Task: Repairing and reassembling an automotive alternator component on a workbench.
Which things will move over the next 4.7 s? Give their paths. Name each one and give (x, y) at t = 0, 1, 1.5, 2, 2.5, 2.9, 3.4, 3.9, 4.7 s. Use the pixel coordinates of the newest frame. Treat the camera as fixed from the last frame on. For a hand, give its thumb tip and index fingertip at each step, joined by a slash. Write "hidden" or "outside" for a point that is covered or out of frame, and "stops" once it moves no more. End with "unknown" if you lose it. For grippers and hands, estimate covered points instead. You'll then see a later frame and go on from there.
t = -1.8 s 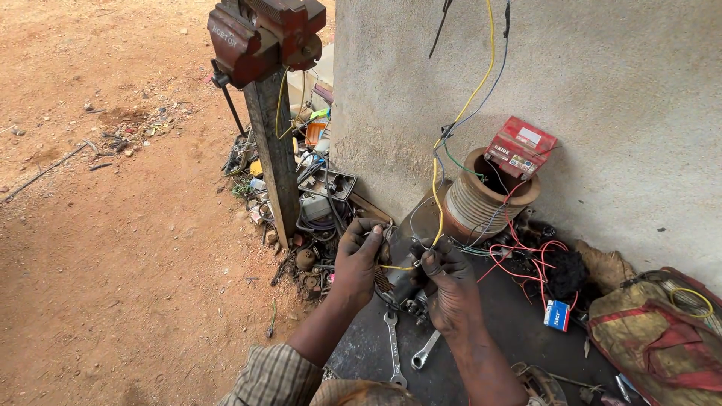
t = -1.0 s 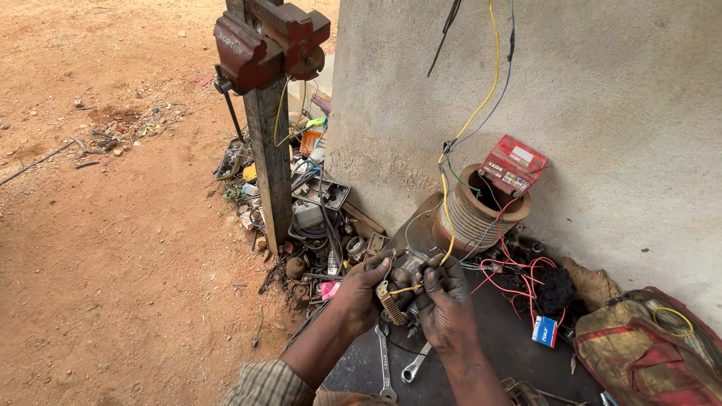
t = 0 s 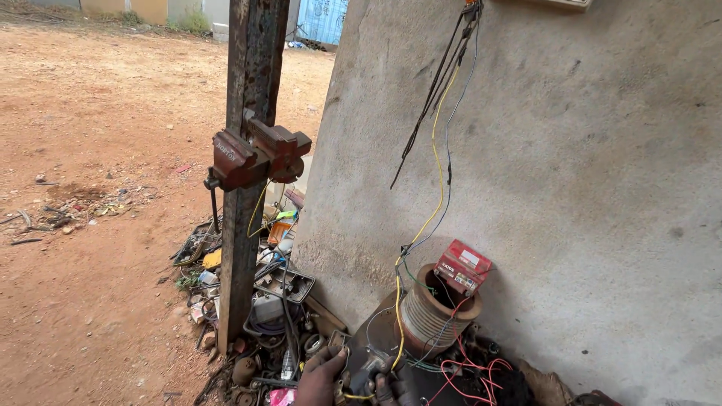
finned voltage regulator with short leads: (340, 391) (376, 384) (391, 372) (387, 375) (383, 376) (385, 376) (388, 382) (370, 379) (368, 367)
long yellow test lead wire: (398, 288) (391, 274) (404, 270) (407, 272) (406, 274) (406, 273) (413, 274) (409, 277) (392, 280)
left hand: (343, 350)/(350, 350) (343, 328)/(339, 311) outside/(404, 396) (409, 402)/(406, 389) (405, 401)/(404, 389) (397, 405)/(404, 391) (383, 379)/(384, 374) (357, 356)/(354, 361) (361, 375)/(361, 374)
right hand: (378, 378)/(383, 369) (396, 339)/(388, 338) (419, 334)/(413, 331) (420, 336)/(414, 334) (418, 337)/(410, 335) (420, 337)/(412, 335) (425, 339)/(417, 341) (396, 362)/(394, 348) (375, 362)/(376, 352)

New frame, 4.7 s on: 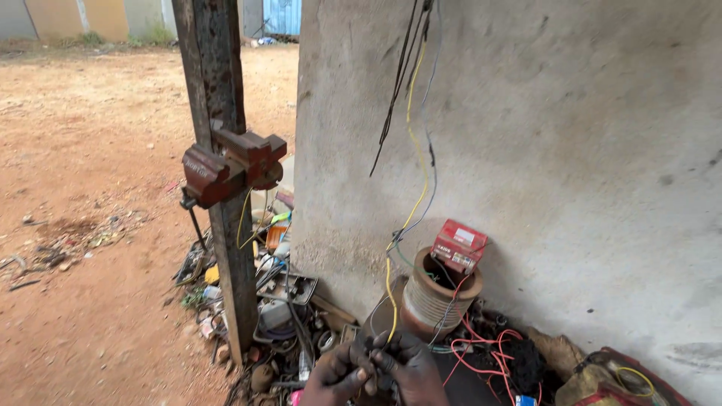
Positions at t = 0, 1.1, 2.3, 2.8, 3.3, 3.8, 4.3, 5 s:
finned voltage regulator with short leads: (373, 363) hidden (381, 399) outside (346, 382) (346, 384) (348, 392) (355, 397)
long yellow test lead wire: (388, 271) (385, 281) (387, 287) (391, 288) (396, 278) (395, 274) (399, 271) (405, 271)
left hand: (365, 373)/(366, 372) (364, 377)/(364, 376) (376, 389)/(377, 392) (365, 387)/(365, 386) (304, 355)/(304, 353) (303, 355)/(303, 351) (310, 358)/(310, 352) (332, 379)/(336, 376)
right hand: (380, 356)/(380, 345) (377, 360)/(376, 349) (383, 367)/(382, 359) (396, 364)/(392, 360) (423, 356)/(416, 350) (410, 353)/(401, 349) (399, 354)/(395, 349) (392, 360)/(391, 353)

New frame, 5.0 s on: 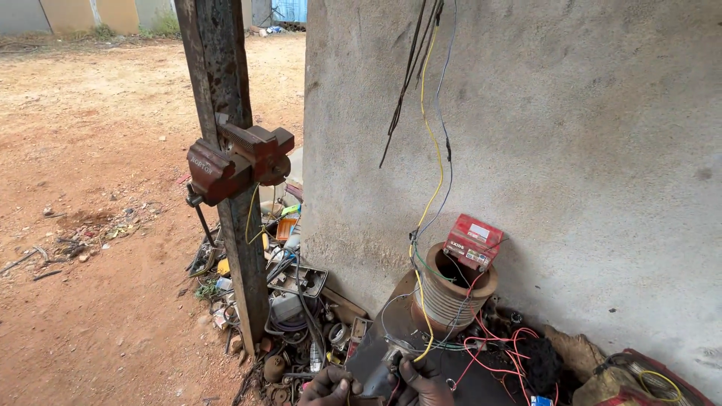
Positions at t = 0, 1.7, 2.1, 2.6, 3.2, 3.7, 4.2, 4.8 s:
finned voltage regulator with short leads: (368, 400) outside outside outside outside outside outside (354, 399)
long yellow test lead wire: (419, 276) (396, 244) stops
left hand: (345, 382)/(349, 378) (365, 400)/(365, 399) (366, 401)/(368, 396) (352, 403)/(357, 391) outside/(379, 373) (359, 386)/(361, 386) (351, 387)/(356, 392) (344, 357)/(349, 363)
right hand: (405, 364)/(405, 356) outside outside (463, 383)/(446, 377) outside (412, 405)/outside outside (404, 323)/(412, 321)

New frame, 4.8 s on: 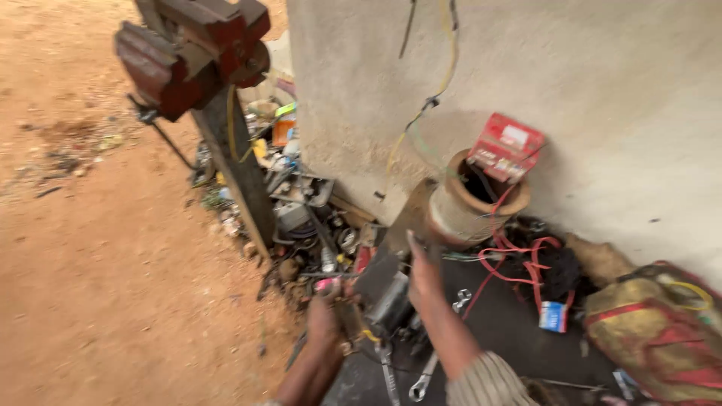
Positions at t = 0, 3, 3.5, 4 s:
finned voltage regulator with short leads: (351, 319) hidden hidden (343, 299)
long yellow test lead wire: (397, 144) hidden hidden (414, 201)

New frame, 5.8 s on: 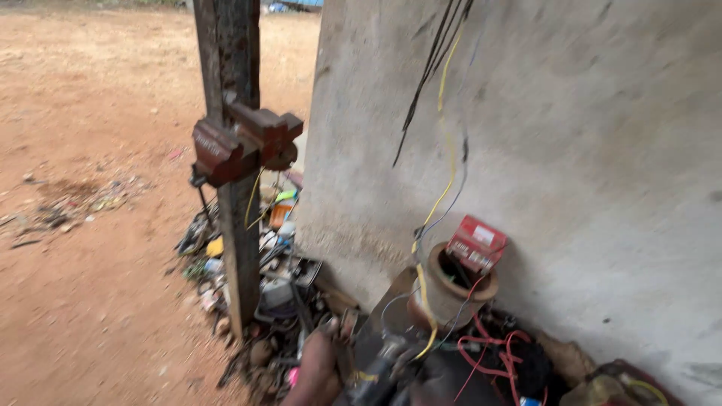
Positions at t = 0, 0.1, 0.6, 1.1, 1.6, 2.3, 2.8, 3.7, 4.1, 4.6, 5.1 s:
finned voltage regulator with short leads: (343, 363) (351, 359) (347, 339) (347, 339) (352, 342) (352, 342) (349, 363) outside outside outside outside
long yellow test lead wire: (421, 276) (435, 276) (421, 263) (415, 260) (415, 264) (414, 265) (404, 275) (388, 238) stops
left hand: (333, 321)/(344, 323) (339, 318)/(349, 322) (335, 296)/(337, 300) (336, 295)/(337, 298) (340, 297)/(341, 299) (341, 297)/(341, 300) (333, 304)/(334, 306) (344, 351)/(352, 356) (392, 401)/outside outside outside
right hand: (423, 383)/(422, 377) (422, 360)/(420, 354) (398, 357)/(395, 356) (397, 356)/(402, 356) (400, 358)/(400, 358) (397, 359)/(400, 358) (387, 358)/(386, 354) (425, 396)/(411, 398) outside outside outside

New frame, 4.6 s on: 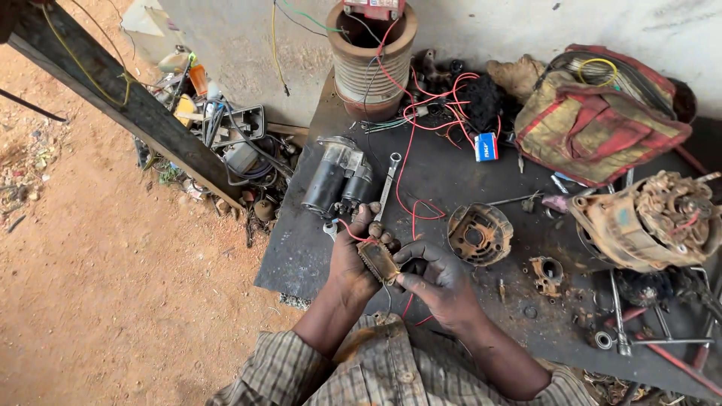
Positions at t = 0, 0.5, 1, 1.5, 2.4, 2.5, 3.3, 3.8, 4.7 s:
finned voltage regulator with short leads: (379, 261) (377, 310) (382, 397) outside (550, 383) (557, 380) (552, 393) (565, 398) (639, 336)
left hand: (360, 205)/(374, 210) (369, 236)/(385, 242) (397, 306)/(408, 318) (407, 330)/(421, 340) (516, 369)/(522, 365) (522, 367)/(526, 362) (515, 383)/(518, 371) (539, 391)/(538, 364) (613, 349)/(596, 337)
right hand: (401, 278)/(397, 262) (404, 345)/(382, 319) outside outside outside/(553, 401) outside/(557, 399) outside/(552, 402) (557, 397)/(544, 376) (621, 350)/(628, 330)

